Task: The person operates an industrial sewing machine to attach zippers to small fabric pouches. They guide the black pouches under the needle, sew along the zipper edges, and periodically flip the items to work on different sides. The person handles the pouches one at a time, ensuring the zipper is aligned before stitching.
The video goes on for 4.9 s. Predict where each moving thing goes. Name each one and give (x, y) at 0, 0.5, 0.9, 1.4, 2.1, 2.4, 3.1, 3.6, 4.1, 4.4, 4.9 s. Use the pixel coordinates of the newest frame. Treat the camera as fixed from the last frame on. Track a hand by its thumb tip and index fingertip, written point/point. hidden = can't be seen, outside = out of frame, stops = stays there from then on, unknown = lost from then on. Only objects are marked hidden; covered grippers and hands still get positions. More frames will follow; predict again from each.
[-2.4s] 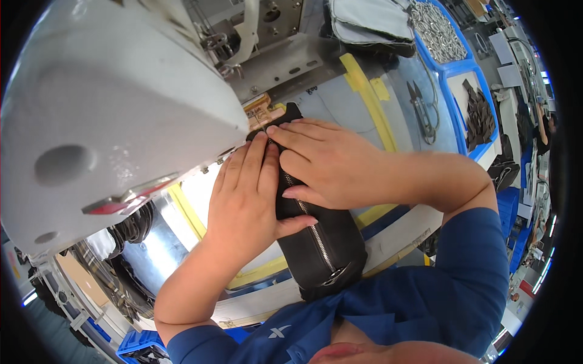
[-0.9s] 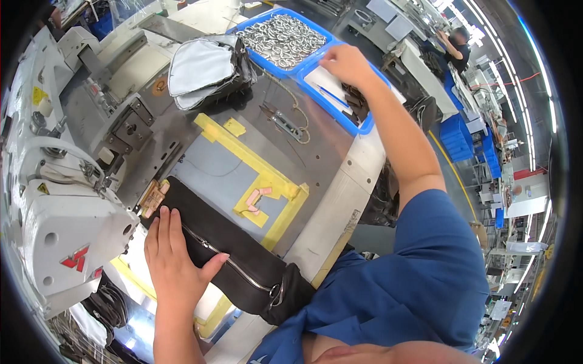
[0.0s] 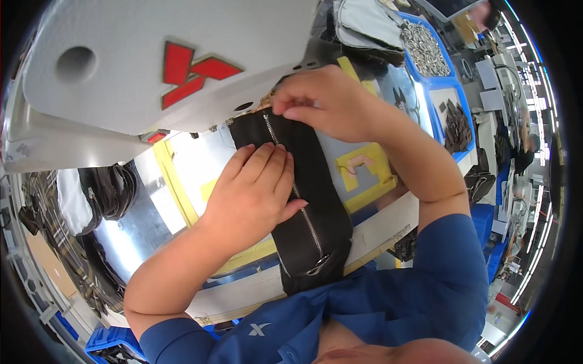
long black zippered fabric panel: (299, 200) (301, 197) (301, 198) (300, 199) (297, 197) (278, 202) (281, 204) (277, 205) (286, 203) (285, 198) (294, 195)
small dark fabric tab: (272, 106) (271, 116) (267, 118) (265, 119) (266, 120) (244, 121) (246, 124) (241, 125) (253, 120) hidden hidden
left hand: (295, 203)/(288, 157) (296, 206)/(290, 161) (298, 205)/(289, 159) (290, 195)/(269, 140) (283, 190)/(259, 141) (271, 189)/(241, 133) (275, 190)/(243, 134) (273, 190)/(239, 137) (273, 197)/(252, 136) (273, 188)/(254, 135) (283, 187)/(273, 146)
right hand: (294, 113)/(286, 107) (292, 137)/(281, 126) (286, 135)/(277, 125) (284, 137)/(277, 126) (285, 140)/(282, 132) (271, 141)/(258, 128) (269, 141)/(261, 131) (270, 144)/(260, 133) (281, 147)/(270, 135) (394, 57)/(394, 59) (423, 65)/(430, 67)

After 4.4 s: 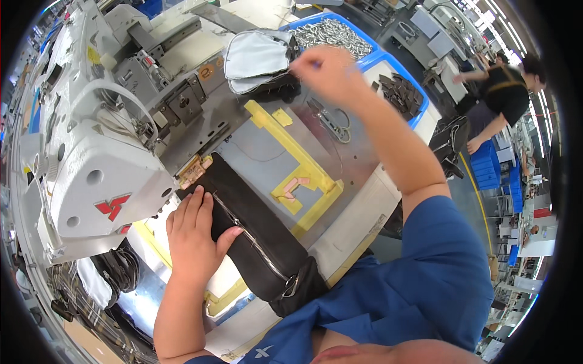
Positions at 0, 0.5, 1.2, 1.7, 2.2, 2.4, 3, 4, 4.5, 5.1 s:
long black zippered fabric panel: (250, 237) (253, 232) (256, 235) (255, 233) (257, 232) (258, 232) (256, 232) (245, 246) stops
metal D-ring: hidden (345, 58) (202, 192) (202, 186) (204, 187) (203, 187) (202, 187) (184, 197) stops
left hand: (238, 231)/(206, 196) (243, 229)/(221, 200) (247, 228)/(219, 192) (247, 229)/(218, 190) (246, 228)/(215, 190) (247, 228)/(215, 191) (245, 228)/(214, 190) (222, 231)/(195, 197) (227, 237)/(193, 196) (241, 243)/(189, 196)
right hand: (294, 74)/(301, 74) (344, 58)/(352, 55) (220, 182)/(214, 181) (216, 177)/(215, 169) (232, 181)/(219, 175) (233, 181)/(217, 175) (225, 183)/(217, 174) (210, 187)/(200, 181) (210, 191)/(200, 183) (229, 228)/(198, 184)

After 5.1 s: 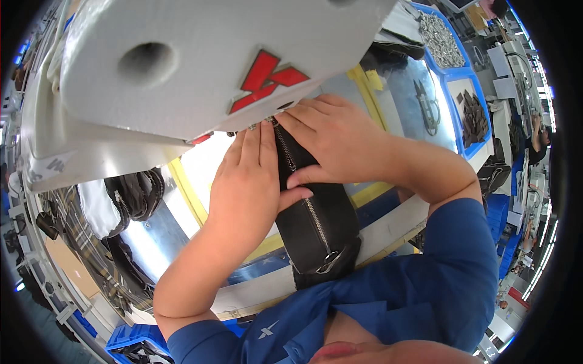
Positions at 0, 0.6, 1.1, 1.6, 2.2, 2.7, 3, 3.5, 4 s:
long black zippered fabric panel: (310, 205) (315, 211) (311, 206) (310, 207) (308, 194) (309, 193) (301, 193) (305, 188) (302, 187)
left hand: (303, 195)/(263, 124) (309, 204)/(262, 124) (305, 203)/(261, 118) (303, 201)/(261, 118) (306, 198)/(264, 115) (307, 205)/(264, 120) (302, 205)/(255, 120) (281, 195)/(245, 146) (254, 179)/(241, 161)
right hand: (296, 175)/(283, 113) (296, 178)/(286, 112) (296, 177)/(282, 111) (293, 174)/(283, 109) (356, 189)/(340, 114) (474, 214)/(487, 159) (487, 184)/(496, 132) (415, 41)/(420, 18) (396, 38)/(397, 32)

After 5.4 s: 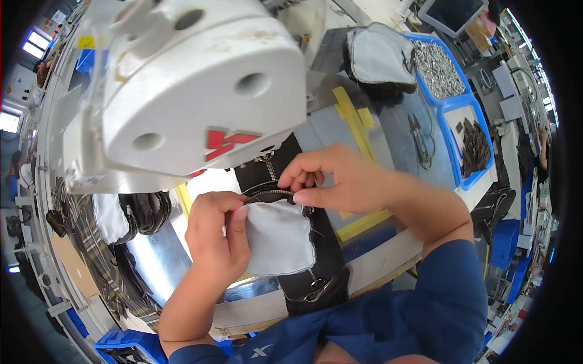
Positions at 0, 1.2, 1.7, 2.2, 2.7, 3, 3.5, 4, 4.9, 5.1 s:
small zip pouch with pale lining: (276, 230) (284, 232) (286, 231) (289, 235) (290, 238) (284, 226) (274, 193) (268, 196) (279, 186) (281, 186)
left hand: (242, 206)/(238, 206) (268, 237)/(260, 222) (268, 233)/(261, 222) (264, 226)/(260, 217) (263, 212)/(260, 207) (251, 194)/(244, 196) (237, 163)/(231, 151) (232, 161)/(225, 149) (244, 158)/(235, 147) (242, 161)/(235, 150)
right hand: (299, 204)/(284, 183) (304, 228)/(291, 220) (301, 217)/(290, 216) (294, 215)/(287, 210) (281, 203)/(278, 198) (278, 186)/(280, 182) (272, 147)/(288, 142) (268, 143)/(284, 142) (279, 140)/(291, 135) (278, 140)/(292, 135)

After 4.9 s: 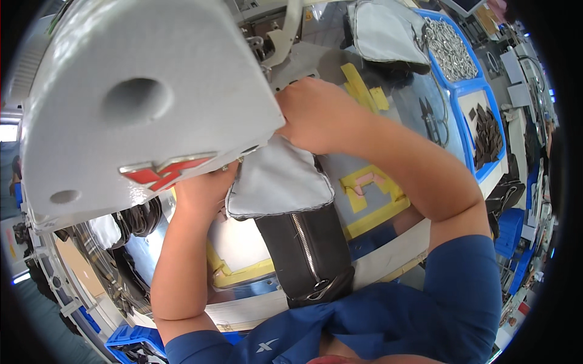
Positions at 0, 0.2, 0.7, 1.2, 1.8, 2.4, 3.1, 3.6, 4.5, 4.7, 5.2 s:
long black zippered fabric panel: (300, 229) (300, 229) (300, 229) (300, 229) (300, 229) (301, 238) (293, 242) (293, 243) (296, 239) (297, 238) (297, 244)
small zip pouch with pale lining: (278, 178) (281, 178) (282, 179) (282, 174) (284, 179) (290, 178) (285, 178) (285, 180) (281, 166) (286, 167) (284, 178)
left hand: (238, 148)/(227, 137) (236, 152)/(228, 140) (236, 153)/(231, 139) (230, 158)/(227, 144) (256, 231)/(234, 194) (285, 227)/(276, 175) (271, 229)/(265, 182) (271, 232)/(261, 183) (279, 226)/(267, 178) (280, 228)/(267, 179) (280, 235)/(265, 183)
right hand: (275, 127)/(290, 120) (275, 127)/(291, 121) (276, 127)/(294, 121) (278, 128)/(296, 122) (281, 126)/(291, 119) (277, 124)/(295, 122) (281, 128)/(291, 125) (281, 130)/(287, 129) (277, 126)/(280, 119) (281, 126)/(282, 118) (277, 129)/(274, 124)

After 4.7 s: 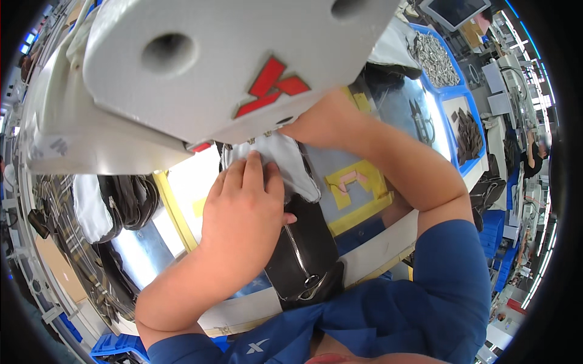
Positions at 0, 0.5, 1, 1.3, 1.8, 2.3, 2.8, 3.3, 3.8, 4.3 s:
long black zippered fabric panel: (294, 232) (295, 239) (298, 225) (302, 224) (299, 215) (333, 178) (432, 189) (461, 197) hidden hidden
small zip pouch with pale lining: (281, 164) (279, 173) (283, 161) (290, 159) (277, 152) (425, 91) (525, 171) (496, 178) hidden hidden
metal D-ring: hidden hidden hidden hidden hidden (367, 110) (481, 167) (483, 186) hidden hidden
left hand: (280, 220)/(270, 169) (280, 226)/(267, 173) (288, 221)/(278, 166) (294, 213)/(285, 163) (318, 298)/(298, 285) (305, 295)/(293, 284) (329, 282)/(330, 271) (402, 241)/(403, 214) (188, 233)/(174, 228) (90, 241)/(78, 247)
right hand: (283, 119)/(282, 113) (281, 121)/(276, 117) (287, 108)/(288, 105) (292, 111)/(295, 106) (324, 208)/(325, 183) (475, 129)/(478, 114) (542, 179)/(543, 177) (518, 185)/(516, 188) (457, 159)/(457, 160) (405, 160)/(406, 159)

